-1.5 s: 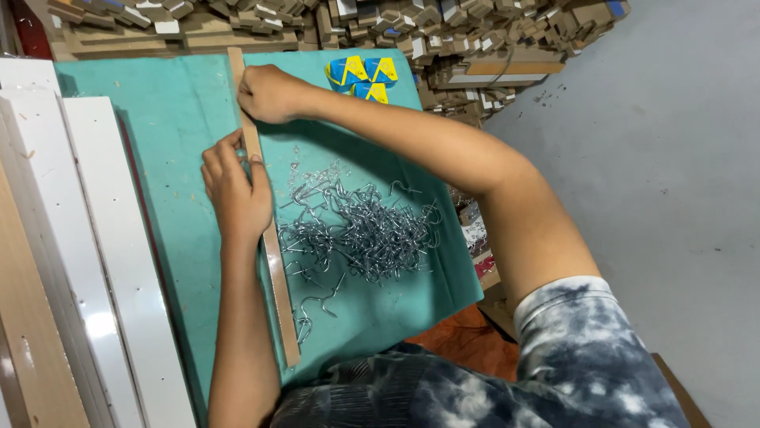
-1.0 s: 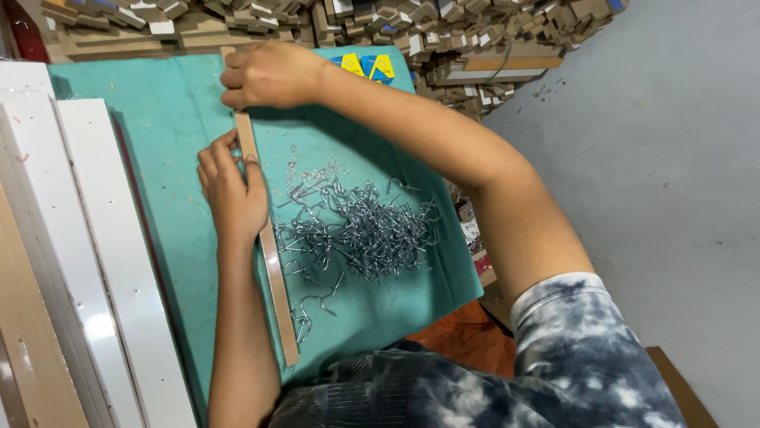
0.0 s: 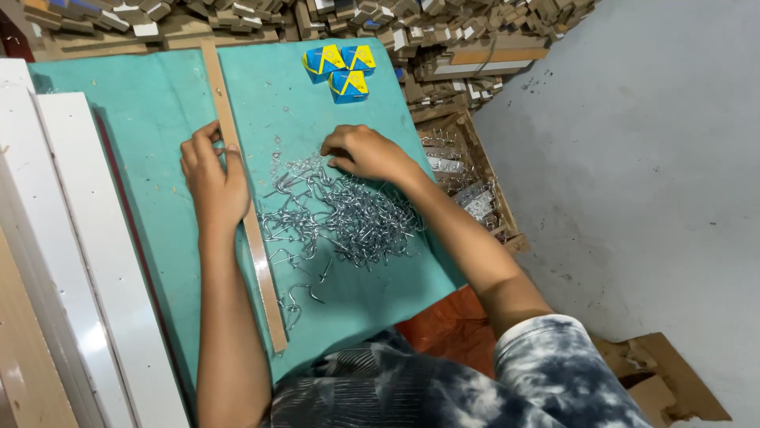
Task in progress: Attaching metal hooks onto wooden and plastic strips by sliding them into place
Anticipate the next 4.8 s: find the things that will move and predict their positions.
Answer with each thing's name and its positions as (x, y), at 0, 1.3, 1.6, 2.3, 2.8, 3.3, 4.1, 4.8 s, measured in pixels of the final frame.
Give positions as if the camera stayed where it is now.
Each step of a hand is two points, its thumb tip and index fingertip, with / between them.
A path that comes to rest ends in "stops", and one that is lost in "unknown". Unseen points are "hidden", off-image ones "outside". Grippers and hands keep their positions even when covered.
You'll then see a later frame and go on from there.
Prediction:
left hand: (229, 149)/(217, 127) (298, 320)/(254, 275) (301, 322)/(252, 275) (294, 331)/(252, 277) (301, 326)/(253, 278) (275, 309)/(241, 268) stops
right hand: (332, 162)/(327, 155) (272, 289)/(271, 283) (271, 291)/(273, 287) (264, 297)/(277, 302) (272, 323)/(266, 293) (269, 298)/(266, 295) (265, 302)/(261, 301) (272, 300)/(262, 297)

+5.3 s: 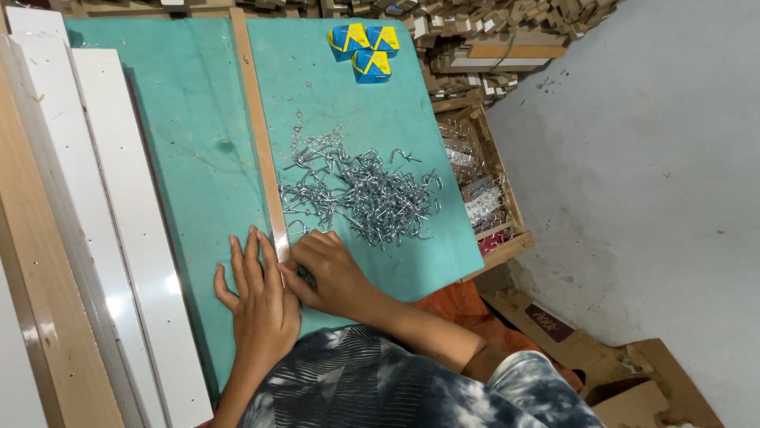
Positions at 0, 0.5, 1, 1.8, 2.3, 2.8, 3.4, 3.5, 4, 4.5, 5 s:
right hand: (280, 268)/(297, 272) (292, 273)/(285, 267) (281, 271)/(290, 270) (282, 266)/(301, 269) (291, 265)/(285, 261) (282, 272)/(294, 268) (279, 258)/(298, 267) (279, 270)/(295, 269) (278, 262)/(300, 264) (289, 271)/(281, 267) (281, 277)/(281, 269)

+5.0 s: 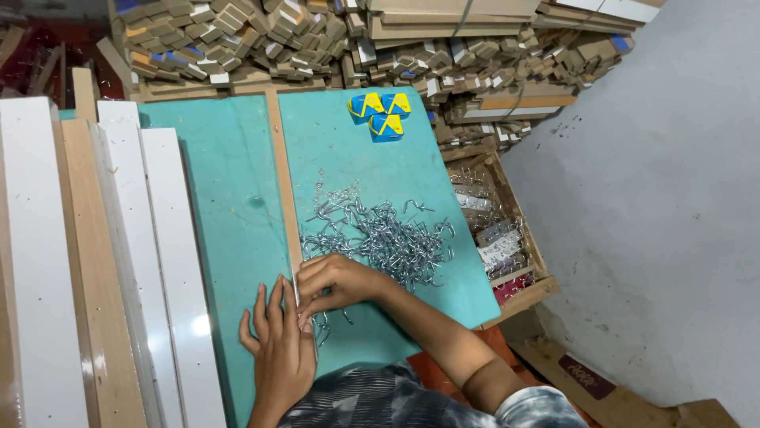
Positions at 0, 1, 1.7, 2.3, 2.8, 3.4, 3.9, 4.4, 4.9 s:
white-faced wooden strip: (290, 226) (280, 221) stops
metal screw hook: hidden (373, 239) (358, 192) (317, 209) (294, 210) stops
left hand: (306, 325)/(288, 280) (288, 314)/(267, 279) (294, 316)/(274, 280) stops
right hand: (301, 321)/(301, 313) (370, 244)/(380, 238) (360, 188)/(364, 199) (328, 197)/(338, 191) (294, 211)/(297, 208) (296, 211)/(300, 211) (288, 212)/(295, 210) (284, 214)/(292, 211) (290, 205)/(293, 207)

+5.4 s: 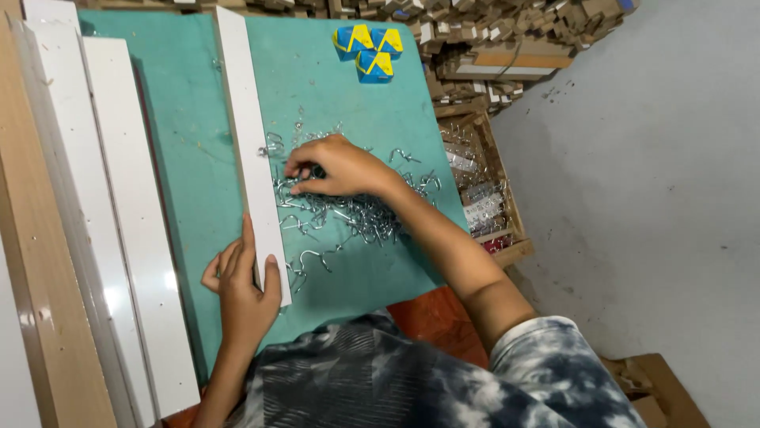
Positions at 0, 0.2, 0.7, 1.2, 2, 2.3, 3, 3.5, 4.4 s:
metal screw hook: hidden hidden (308, 150) (291, 212) (285, 231) (285, 220) (286, 219) (285, 219) (277, 223)
right hand: (292, 197)/(290, 178) (280, 189)/(270, 177) (316, 163)/(312, 152) (294, 206)/(293, 186) (290, 233)/(286, 227) (296, 217)/(290, 214) (295, 220)/(288, 217) (295, 220)/(289, 217) (274, 246)/(268, 203)

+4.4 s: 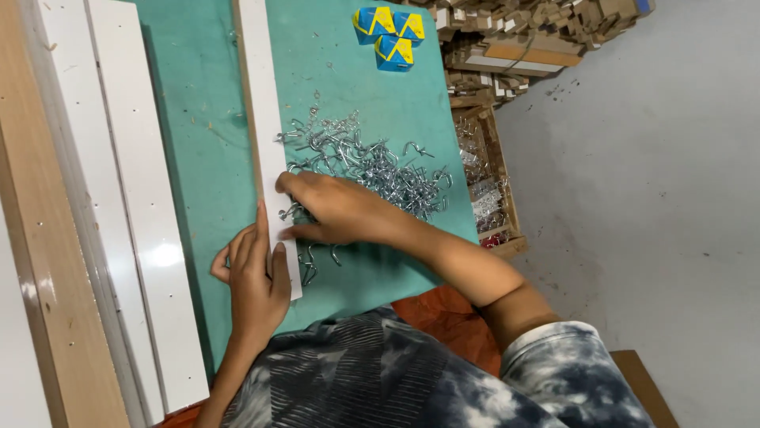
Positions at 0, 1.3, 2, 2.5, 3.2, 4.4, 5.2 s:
white-faced wooden strip: (268, 137) (275, 151) (275, 152) (272, 147) (274, 147) (272, 140) (268, 137)
metal screw hook: hidden (315, 271) (313, 276) (294, 277) (290, 278) (296, 278) (296, 278)
metal screw hook: hidden hidden hidden hidden hidden (335, 139) (308, 69)
left hand: (278, 249)/(258, 206) (272, 244)/(259, 206) (272, 244)/(260, 206) (271, 244)/(259, 206) (268, 244)/(257, 207) (312, 281)/(261, 208) (309, 284)/(260, 208)
right hand: (288, 236)/(281, 191) (317, 277)/(312, 270) (313, 280)/(310, 276) (302, 274)/(307, 286) (294, 280)/(294, 284) (339, 149)/(351, 149) (307, 61)/(294, 66)

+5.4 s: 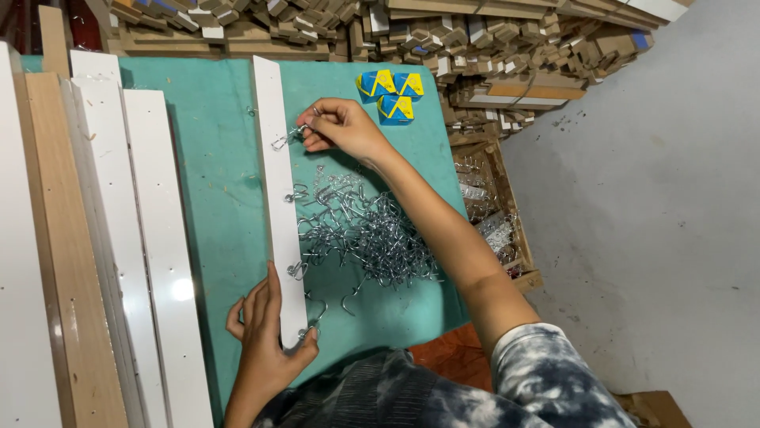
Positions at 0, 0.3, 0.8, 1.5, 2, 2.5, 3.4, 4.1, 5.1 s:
metal screw hook: (299, 130) (296, 132) (291, 131) (290, 130) (289, 130) (281, 130) stops
metal screw hook: hidden hidden hidden hidden hidden hidden (280, 77) (284, 77) (261, 69)
right hand: (306, 121)/(299, 123) (299, 129)/(300, 119) (293, 127)/(292, 124) (291, 127)/(293, 124) (284, 128)/(286, 134) (283, 160)/(275, 124) (281, 77)/(289, 75) (285, 72)/(289, 73) (261, 77)/(264, 80)

